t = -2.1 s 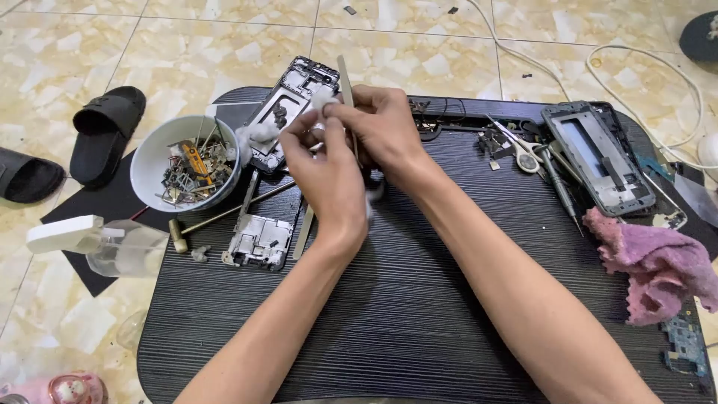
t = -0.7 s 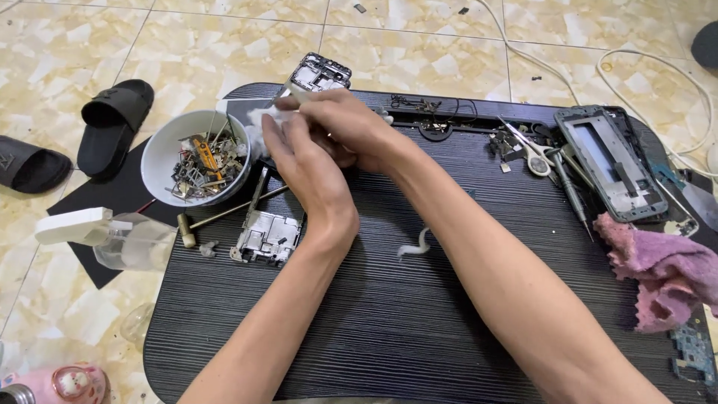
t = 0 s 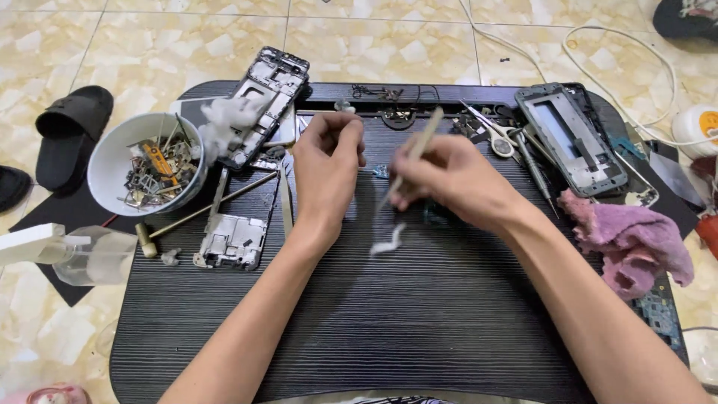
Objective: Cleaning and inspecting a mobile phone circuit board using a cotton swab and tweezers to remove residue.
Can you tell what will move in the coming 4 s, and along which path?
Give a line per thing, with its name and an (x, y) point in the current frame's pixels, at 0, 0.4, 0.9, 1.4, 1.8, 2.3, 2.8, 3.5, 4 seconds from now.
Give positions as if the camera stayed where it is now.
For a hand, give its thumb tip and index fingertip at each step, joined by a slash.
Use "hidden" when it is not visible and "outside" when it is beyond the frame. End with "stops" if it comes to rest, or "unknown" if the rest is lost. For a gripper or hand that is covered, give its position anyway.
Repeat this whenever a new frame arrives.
metal tweezers: (412, 157) (433, 248) (440, 228) (490, 143) (493, 135) (481, 127) (489, 122) (487, 129) (483, 129)
small cotton tuft: (390, 242) (398, 288) (404, 281) (422, 178) (405, 168) (393, 135) (425, 139) hidden hidden
left hand: (354, 125)/(363, 122) (371, 134)/(379, 132) (371, 136)/(379, 133) (423, 158)/(435, 151) (413, 137)/(411, 138) (412, 132)/(415, 124) (426, 146)/(424, 138) (417, 130)/(413, 143) (415, 137)/(425, 126)
right hand: (392, 162)/(392, 172) (417, 277)/(409, 272) (428, 249)/(420, 246) (477, 143)/(473, 134) (472, 130)/(474, 122) (470, 118)/(463, 112) (481, 112)/(470, 113) (463, 122)/(471, 117) (461, 125)/(464, 116)

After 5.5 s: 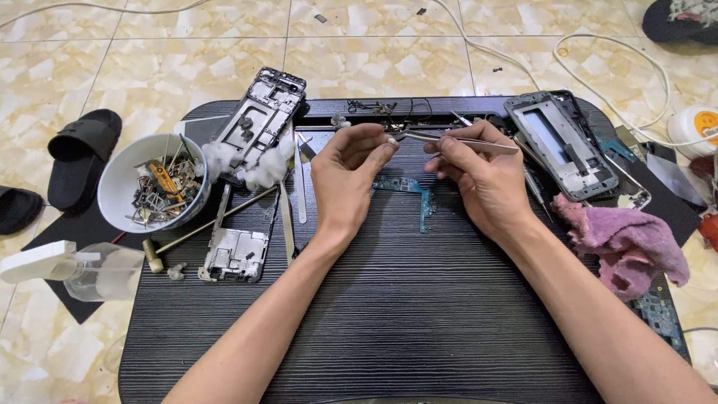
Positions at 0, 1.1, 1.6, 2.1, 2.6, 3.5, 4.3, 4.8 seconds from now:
metal tweezers: (460, 143) (455, 145) (450, 152) (432, 164) (438, 154) (431, 171) stops
blue L-shaped circuit board: (412, 189) (412, 189) (412, 189) (412, 189) (412, 189) (412, 174) stops
small cotton tuft: (394, 139) (395, 140) (395, 145) (407, 158) (413, 153) (410, 170) (414, 160) (411, 167)
left hand: (396, 146)/(382, 126) (398, 149)/(380, 125) (399, 146)/(395, 134) (409, 156)/(409, 144) (390, 195)/(381, 170) (408, 180)/(392, 177) stops
right hand: (443, 140)/(446, 134) (438, 141)/(441, 141) (437, 145)/(441, 146) (425, 161)/(415, 159) (449, 157)/(435, 155) (441, 168)/(428, 171) (451, 163)/(434, 164) (448, 170)/(434, 173)

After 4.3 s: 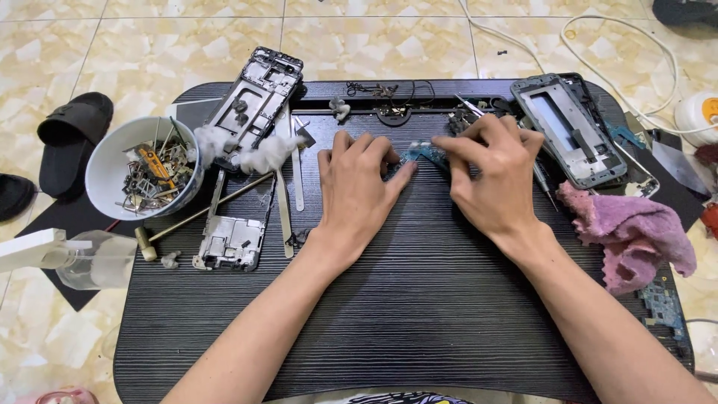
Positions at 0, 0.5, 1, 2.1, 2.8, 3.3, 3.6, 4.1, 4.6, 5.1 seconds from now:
metal tweezers: (439, 147) (437, 153) (440, 152) (441, 146) (425, 152) (435, 144) (437, 152) (440, 149) (427, 160) (423, 154)
blue L-shaped circuit board: (415, 154) (415, 154) (416, 153) (416, 152) (412, 156) (418, 164) (416, 162) (393, 167) (400, 157) (399, 156)
small cotton tuft: (415, 145) (413, 152) (421, 149) (420, 143) (403, 151) (413, 144) (416, 151) (417, 150) (405, 161) (404, 156)
right hand: (454, 147)/(436, 149) (451, 155)/(437, 158) (454, 154)/(439, 157) (459, 150)/(440, 150) (442, 155)/(424, 157) (454, 146)/(436, 149) (452, 154)/(439, 156) (457, 149)/(441, 152) (439, 156)/(431, 163) (439, 155)/(426, 159)

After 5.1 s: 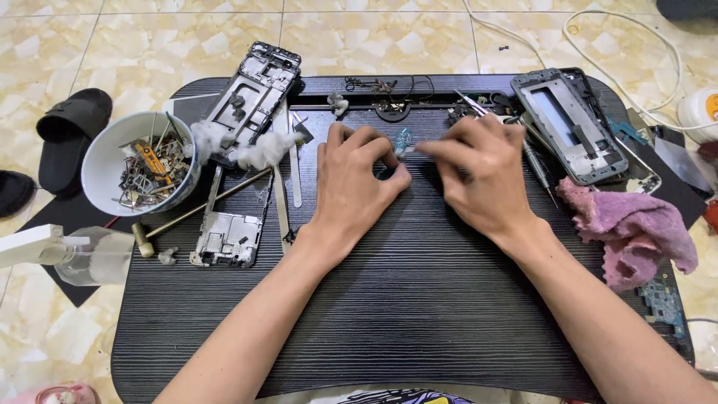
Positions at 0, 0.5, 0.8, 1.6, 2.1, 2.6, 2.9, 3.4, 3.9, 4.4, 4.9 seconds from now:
metal tweezers: (422, 149) (426, 131) (431, 129) (427, 131) (429, 134) (435, 134) (425, 154) (432, 139) (421, 152) (426, 143) (424, 146)
small cotton tuft: (402, 151) (404, 132) (412, 129) (407, 131) (406, 134) (414, 135) (404, 153) (410, 141) (396, 153) (382, 152) (370, 151)
left hand: (400, 168)/(392, 172) (397, 166)/(391, 169) (398, 167)/(390, 170) (398, 167)/(391, 169) (397, 166)/(392, 168) (396, 167)/(391, 168) (396, 167)/(390, 170) (396, 165)/(387, 172) (400, 159)/(397, 148) (381, 139)/(383, 138) (386, 161)/(387, 155)
right hand: (438, 150)/(424, 154) (445, 132)/(427, 135) (447, 131)/(430, 134) (446, 132)/(429, 136) (445, 137)/(432, 139) (455, 139)/(441, 140) (439, 151)/(429, 157) (446, 141)/(435, 145) (431, 148)/(416, 156) (440, 143)/(428, 143) (429, 149)/(420, 146)

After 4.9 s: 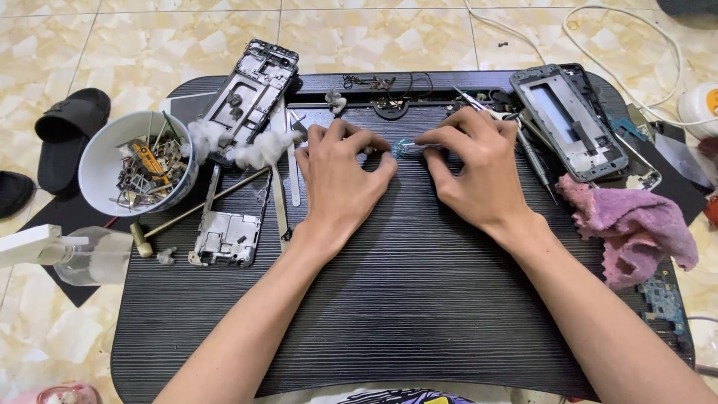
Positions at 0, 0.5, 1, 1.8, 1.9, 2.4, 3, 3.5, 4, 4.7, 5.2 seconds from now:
left hand: (384, 160)/(386, 153) (366, 149)/(376, 135) (392, 161)/(385, 155) (391, 161)/(385, 157) (390, 162)/(385, 157) (391, 162)/(385, 159) (392, 158)/(384, 157) (398, 155)/(382, 156) stops

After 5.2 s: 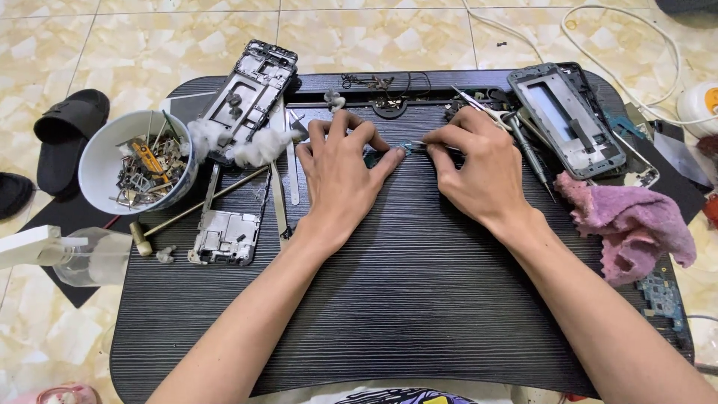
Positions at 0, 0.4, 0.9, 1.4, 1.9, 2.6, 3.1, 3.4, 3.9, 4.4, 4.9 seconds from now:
metal tweezers: (425, 144) (427, 140) (423, 144) (423, 145) (423, 145) (424, 142) (419, 146) (417, 146) (411, 148) (419, 148) (430, 141)
left hand: (397, 155)/(381, 157) (398, 155)/(381, 158) (398, 154)/(381, 156) (397, 155)/(380, 157) (398, 156)/(380, 155) (398, 156)/(380, 157) (396, 157)/(380, 158) (396, 157)/(380, 158) (395, 158)/(380, 157) (396, 157)/(379, 157) (385, 172)/(379, 149)

